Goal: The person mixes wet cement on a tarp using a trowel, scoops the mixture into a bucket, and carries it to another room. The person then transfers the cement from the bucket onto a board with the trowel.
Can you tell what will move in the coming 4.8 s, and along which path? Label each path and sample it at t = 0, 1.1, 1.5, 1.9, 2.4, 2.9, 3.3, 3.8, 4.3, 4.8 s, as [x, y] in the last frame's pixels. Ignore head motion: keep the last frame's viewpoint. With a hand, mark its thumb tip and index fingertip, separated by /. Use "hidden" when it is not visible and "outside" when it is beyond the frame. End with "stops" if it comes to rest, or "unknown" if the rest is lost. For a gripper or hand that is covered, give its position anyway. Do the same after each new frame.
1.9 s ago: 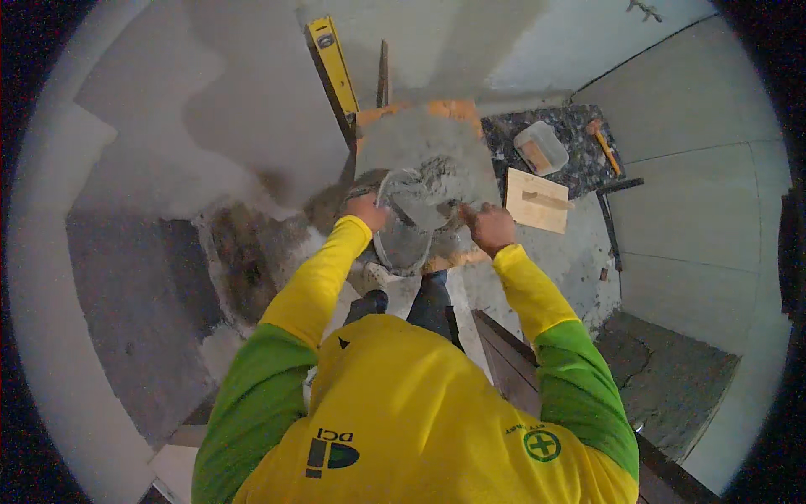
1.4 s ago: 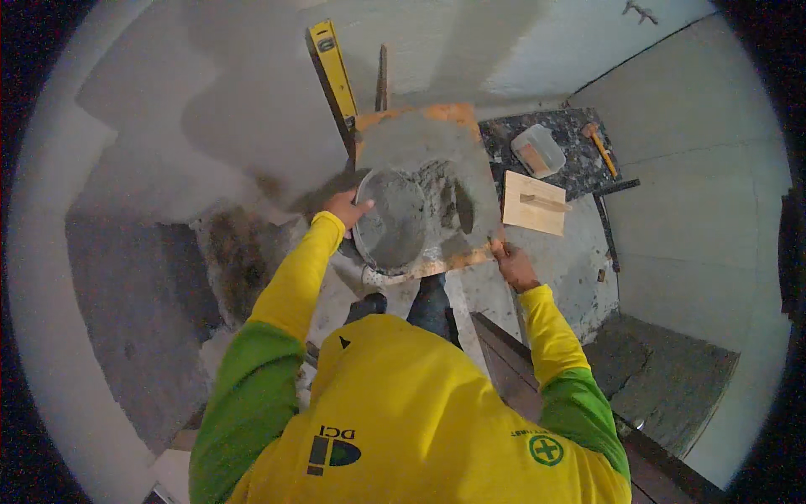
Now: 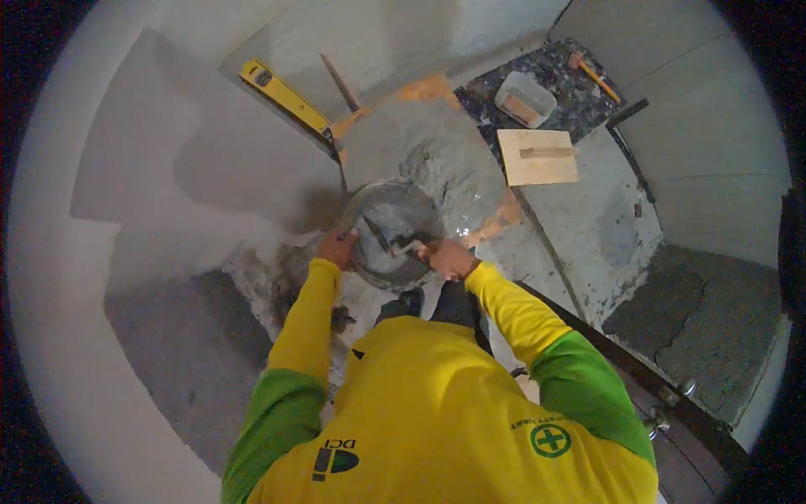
black plastic bucket: [392, 234] [378, 245] [375, 246] [377, 245] [378, 247] [376, 249] stops
steel trowel with orange handle: [387, 241] [374, 253] [365, 258] [365, 253] [370, 253] [369, 262] [370, 250] [385, 229] [396, 232] [388, 240]
right hand: [417, 252]/[427, 259] [399, 267]/[402, 275] [389, 272]/[394, 276] [386, 270]/[395, 277] [390, 265]/[401, 282] [396, 273]/[408, 286] [398, 259]/[409, 267] [412, 247]/[426, 254] [428, 272]/[430, 268] [407, 251]/[415, 258]

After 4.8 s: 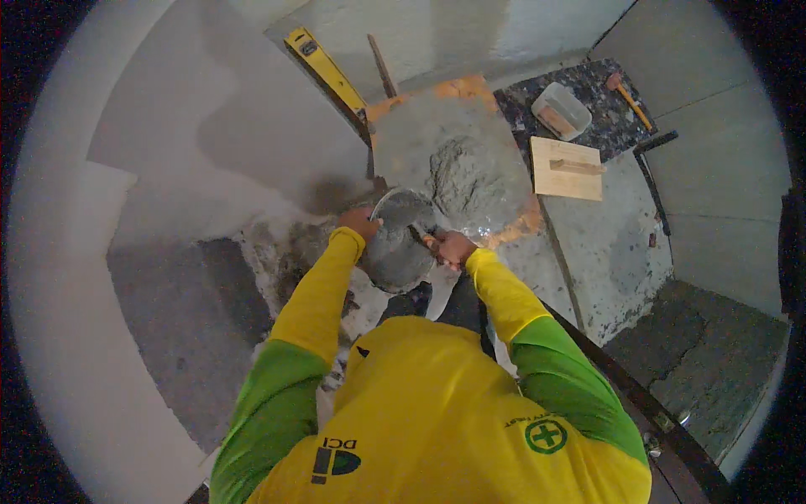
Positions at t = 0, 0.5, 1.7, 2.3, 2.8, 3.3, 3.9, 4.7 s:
black plastic bucket: [399, 242] [406, 238] [433, 245] [398, 230] [400, 234] [372, 235] [304, 223] [278, 225]
steel trowel with orange handle: [411, 229] [422, 244] [426, 220] [465, 219] [435, 218] [423, 211] [491, 201] [478, 199]
left hand: [382, 221]/[375, 213] [397, 218]/[385, 210] [397, 224]/[385, 212] [379, 214]/[371, 205] [399, 217]/[387, 215] [370, 220]/[370, 217] [317, 235]/[318, 230] [291, 251]/[292, 244]
right hand: [428, 243]/[434, 251] [461, 270]/[452, 264] [456, 243]/[458, 227] [499, 252]/[501, 240] [452, 220]/[459, 221] [473, 226]/[470, 214] [510, 239]/[512, 244] [509, 222]/[513, 214]

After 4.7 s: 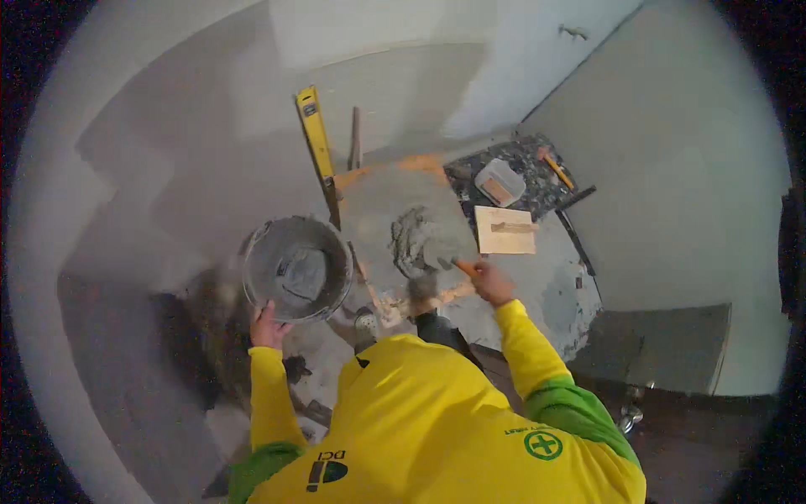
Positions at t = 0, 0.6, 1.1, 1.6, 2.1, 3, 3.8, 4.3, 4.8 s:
black plastic bucket: [297, 268] [372, 263] [460, 284] [484, 361] [490, 415] [525, 484] [550, 484] stops
left hand: [271, 306]/[267, 300] [328, 288]/[329, 277] [439, 271]/[432, 266] [471, 369]/[490, 351] [505, 425]/[501, 416] [539, 498]/[530, 490] [498, 454]/[498, 437] [502, 452]/[502, 434] [501, 436]/[505, 419]
right hand: [471, 273]/[471, 267] [464, 323]/[466, 320] [475, 478]/[470, 479] [449, 495]/[442, 492] outside outside outside outside outside

